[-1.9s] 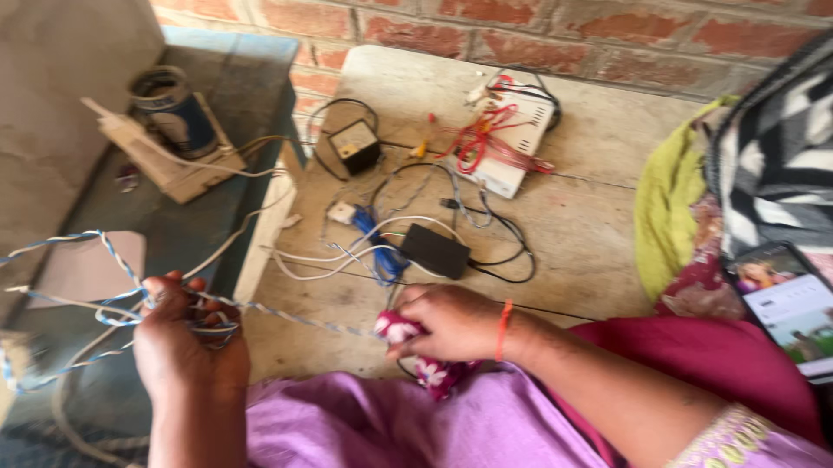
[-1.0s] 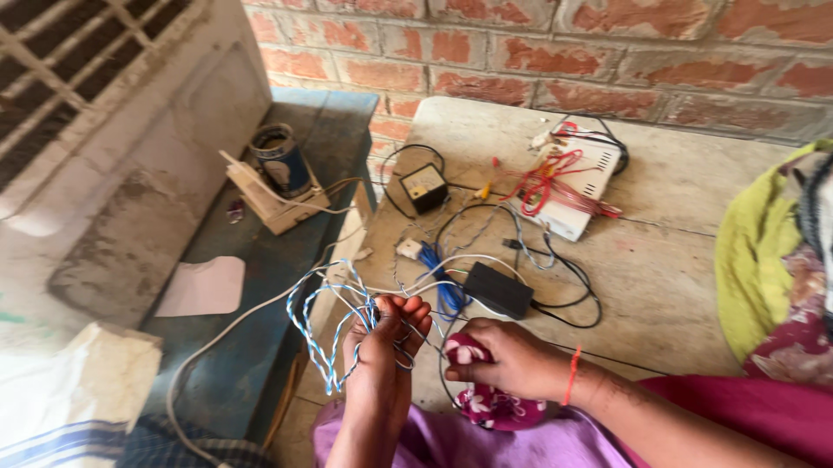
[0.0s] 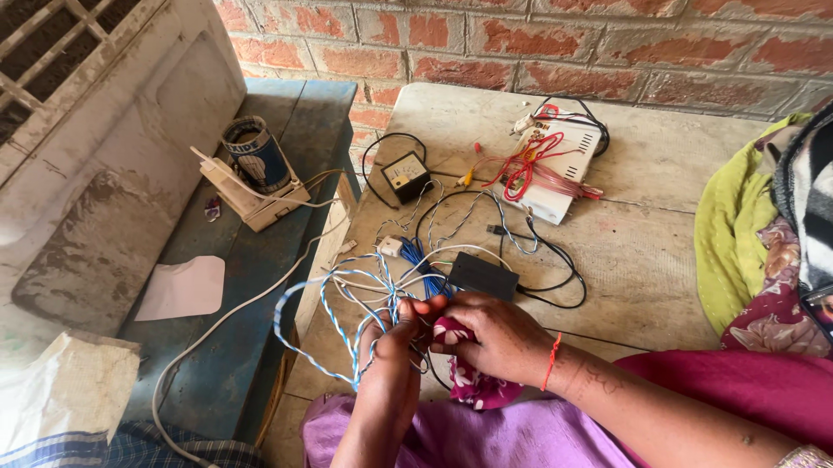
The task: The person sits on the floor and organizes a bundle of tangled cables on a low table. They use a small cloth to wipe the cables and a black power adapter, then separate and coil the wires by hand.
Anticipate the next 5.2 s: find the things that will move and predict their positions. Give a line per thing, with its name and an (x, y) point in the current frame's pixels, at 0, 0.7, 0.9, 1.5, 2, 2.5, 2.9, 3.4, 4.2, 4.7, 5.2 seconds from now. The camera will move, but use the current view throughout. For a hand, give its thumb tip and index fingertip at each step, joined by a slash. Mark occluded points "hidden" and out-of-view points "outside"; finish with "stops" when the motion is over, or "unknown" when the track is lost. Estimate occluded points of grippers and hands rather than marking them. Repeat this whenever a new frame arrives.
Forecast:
blue and white twisted wire bundle: (358, 315) (303, 305) (293, 303) (416, 304) (326, 299) (367, 302) (209, 324) (254, 302) (355, 303) (242, 317) (400, 306)
magenta floral cloth: (471, 367) (476, 368) (468, 358) (481, 350) (502, 318) (438, 346) (429, 365) (437, 348) (447, 335) (466, 288) (464, 311)
left hand: (407, 304)/(425, 308) (347, 289)/(360, 292) (339, 283)/(356, 278) (450, 320)/(465, 313) (360, 294)/(371, 308) (403, 308)/(414, 314) (250, 288)/(270, 302) (300, 289)/(318, 305) (387, 298)/(401, 315) (281, 289)/(302, 288) (437, 314)/(436, 302)
right hand: (443, 347)/(438, 320) (452, 339)/(442, 331) (459, 323)/(446, 313) (458, 304)/(463, 297) (486, 260)/(489, 248) (433, 362)/(413, 295) (467, 386)/(445, 365) (463, 335)/(450, 294) (428, 357)/(417, 315) (451, 312)/(453, 273) (443, 336)/(444, 309)

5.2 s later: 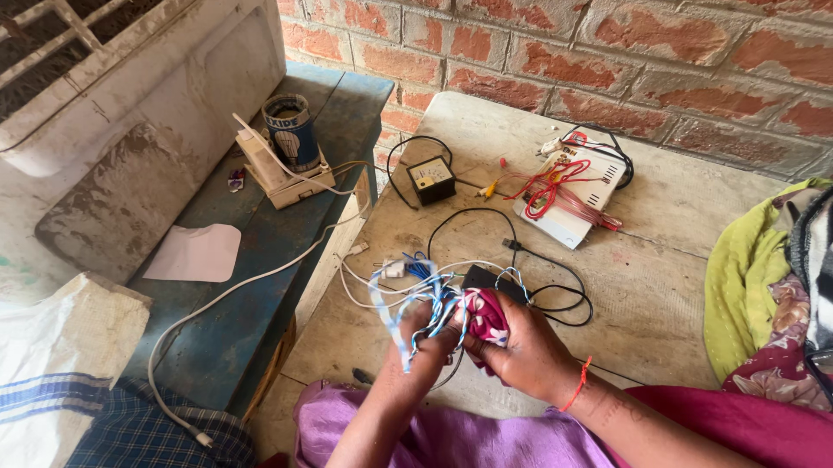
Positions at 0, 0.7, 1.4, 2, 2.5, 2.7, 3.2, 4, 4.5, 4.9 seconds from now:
blue and white twisted wire bundle: (423, 306) (429, 291) (314, 295) (380, 290) (277, 289) (290, 286) (332, 289) (340, 306) (237, 308) (221, 321)
magenta floral cloth: (485, 320) (478, 321) (497, 289) (496, 292) (471, 338) (475, 342) (490, 330) (508, 303) (553, 288) (543, 298)
left hand: (459, 318)/(457, 308) (452, 324)/(442, 329) (357, 291)/(385, 294) (422, 293)/(437, 310) (301, 255)/(328, 261) (317, 253)/(347, 258) (389, 279)/(396, 267) (359, 275)/(374, 293) (277, 279)/(276, 288) (217, 281)/(244, 297)
right hand: (462, 341)/(465, 316) (456, 347)/(468, 308) (505, 300)/(498, 276) (479, 316)/(473, 282) (466, 368)/(456, 330) (453, 360)/(448, 328) (461, 344)/(460, 319) (482, 311)/(480, 286) (552, 249)/(557, 235) (535, 263)/(537, 251)

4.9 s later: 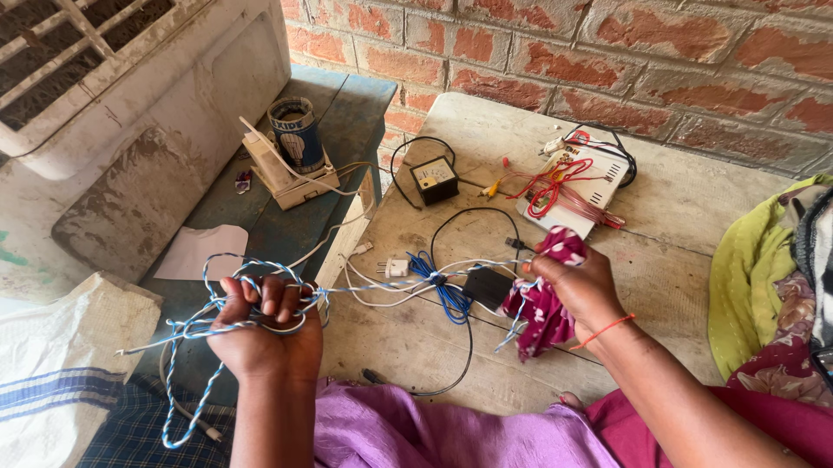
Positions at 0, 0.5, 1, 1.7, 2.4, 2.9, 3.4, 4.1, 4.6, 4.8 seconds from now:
blue and white twisted wire bundle: (228, 319) (306, 306) (352, 310) (197, 324) (447, 299) (341, 285) (363, 296) (329, 285) (417, 301) (433, 301)
magenta floral cloth: (544, 296) (529, 278) (469, 343) (499, 301) (496, 295) (498, 286) (480, 308) (514, 270) (479, 311) (486, 306)
left hand: (223, 280)/(249, 295) (348, 269)/(357, 289) (374, 276)/(391, 301) (196, 290)/(216, 298) (489, 318)/(479, 340) (365, 282)/(381, 287) (401, 289)/(423, 287) (352, 270)/(364, 281) (458, 297)/(434, 284) (471, 318)/(459, 324)
right hand: (537, 261)/(538, 249) (498, 272)/(504, 244) (449, 329)/(440, 311) (500, 318)/(491, 291) (481, 309)/(486, 288) (510, 297)/(500, 284) (481, 320)/(474, 302) (508, 281)/(516, 265) (478, 320)/(474, 300) (488, 314)/(482, 296)

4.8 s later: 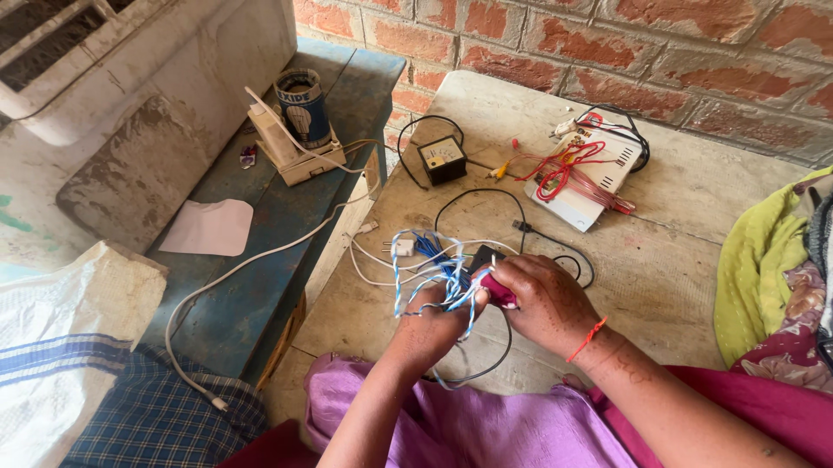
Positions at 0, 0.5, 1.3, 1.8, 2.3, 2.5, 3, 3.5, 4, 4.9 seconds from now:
blue and white twisted wire bundle: (442, 281) (359, 260) (277, 268) (471, 297) (457, 298) (408, 278) (395, 281) (379, 273) (413, 288) (403, 297)
magenta floral cloth: (496, 287) (519, 278) (510, 322) (537, 319) (535, 297) (561, 285) (484, 293) (554, 331) (508, 280) (498, 321)
black power adapter: (489, 261) (489, 261) (489, 261) (489, 261) (490, 304) (476, 319) (461, 313) (504, 313) (488, 314) (471, 323)
left hand: (481, 299)/(467, 305) (394, 258)/(399, 274) (306, 250)/(320, 260) (509, 325)/(494, 317) (486, 325)/(481, 304) (439, 287)/(442, 289) (391, 253)/(406, 284) (422, 275)/(423, 265) (452, 287)/(461, 289) (458, 275)/(453, 284)
right hand: (497, 295)/(492, 277) (503, 274)/(511, 257) (483, 312)/(478, 295) (533, 245)/(514, 265) (525, 253)/(526, 237) (548, 225)/(548, 225) (463, 351)/(472, 263) (505, 271)/(493, 263) (486, 281)/(490, 260) (496, 275)/(471, 272)

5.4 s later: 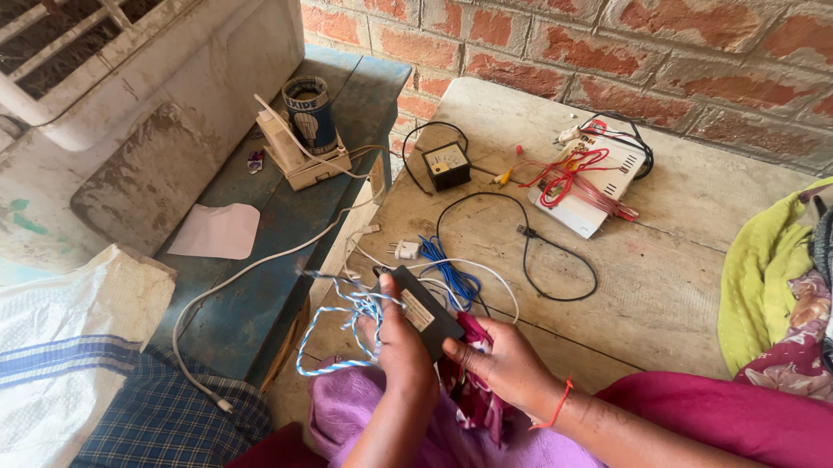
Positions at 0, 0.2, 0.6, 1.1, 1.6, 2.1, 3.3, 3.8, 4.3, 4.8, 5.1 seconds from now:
blue and white twisted wire bundle: (354, 319) (361, 312) (373, 302) (335, 310) (386, 305) (389, 305) (409, 269) (367, 287) (406, 276) (425, 266) (381, 270)
magenta floral cloth: (476, 371) (476, 405) (492, 386) (497, 330) (491, 300) (478, 320) (517, 310) (501, 316) (546, 324) (548, 315) (546, 314)
black power adapter: (423, 312) (429, 311) (435, 293) (406, 290) (460, 319) (454, 326) (466, 322) (448, 286) (503, 250) (517, 237) (517, 238)
left hand: (383, 282)/(395, 291) (399, 275)/(394, 289) (428, 277)/(400, 272) (379, 267)/(368, 279) (441, 285)/(431, 292) (415, 281)/(448, 292) (460, 285)/(456, 282) (405, 265)/(438, 260) (451, 297)/(409, 281) (402, 284)/(410, 269) (411, 293)/(400, 272)
right hand: (449, 344)/(447, 341) (452, 343)/(443, 370) (460, 330)/(459, 345) (471, 300)/(477, 291) (472, 303)/(474, 286) (470, 316)/(459, 292) (494, 288)/(491, 277) (478, 314)/(474, 279) (533, 260)/(521, 257) (543, 248)/(535, 246) (543, 250)/(536, 247)

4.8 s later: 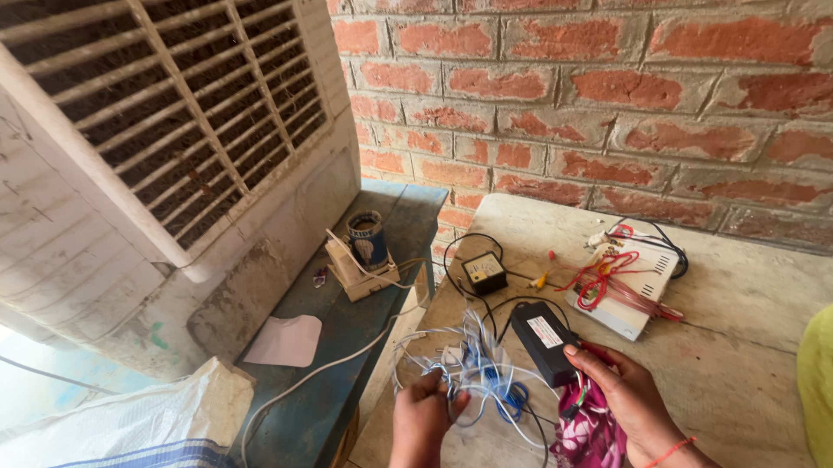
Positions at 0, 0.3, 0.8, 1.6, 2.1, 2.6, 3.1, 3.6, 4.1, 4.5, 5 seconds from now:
blue and white twisted wire bundle: (466, 371) (425, 374) (458, 437) stops
magenta floral cloth: (588, 423) (587, 421) (572, 436) (559, 428) stops
black power adapter: (547, 343) (548, 344) (520, 394) (456, 355) (445, 361) (445, 370) (441, 377) (430, 372) (458, 401) (459, 387) (464, 406)
left hand: (445, 389)/(452, 373) (453, 398)/(443, 377) (506, 411)/(513, 352) (446, 347)/(452, 345) (436, 351)/(441, 349) (435, 358)/(440, 356) (428, 363)/(436, 363) (414, 356)/(425, 351) (435, 376)/(478, 388) (446, 368)/(462, 369) (453, 372)/(455, 371)
right hand: (574, 353)/(568, 350) (576, 354)/(570, 351) (546, 378)/(536, 381) (576, 433)/(560, 410) outside outside outside outside (601, 459)/(590, 444) outside (557, 439)/(554, 429)

